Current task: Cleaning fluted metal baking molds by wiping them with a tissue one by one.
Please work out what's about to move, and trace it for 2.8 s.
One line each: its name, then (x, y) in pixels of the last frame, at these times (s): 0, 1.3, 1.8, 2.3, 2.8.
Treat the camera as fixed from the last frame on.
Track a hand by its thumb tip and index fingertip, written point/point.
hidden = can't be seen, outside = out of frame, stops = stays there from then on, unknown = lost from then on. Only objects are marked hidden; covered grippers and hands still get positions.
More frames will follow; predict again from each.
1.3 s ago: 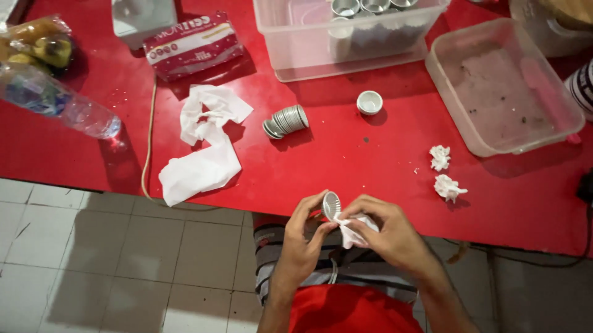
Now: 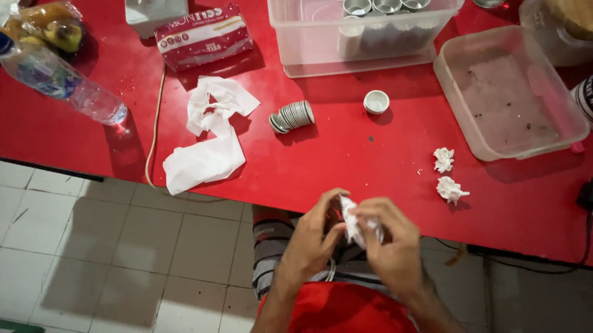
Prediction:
fluted metal baking mold: (340, 209) (348, 210) (340, 205) (345, 197) (352, 201)
crumpled white tissue: (361, 227) (366, 222) (364, 210) (377, 208) (373, 225)
left hand: (352, 223)/(348, 198) (355, 226)/(350, 191) (347, 220)/(334, 186) (350, 213)/(333, 178) (358, 217)/(350, 187)
right hand: (358, 216)/(351, 212) (361, 209)/(354, 203) (358, 201)/(351, 193) (369, 197)/(367, 189) (367, 214)/(365, 206)

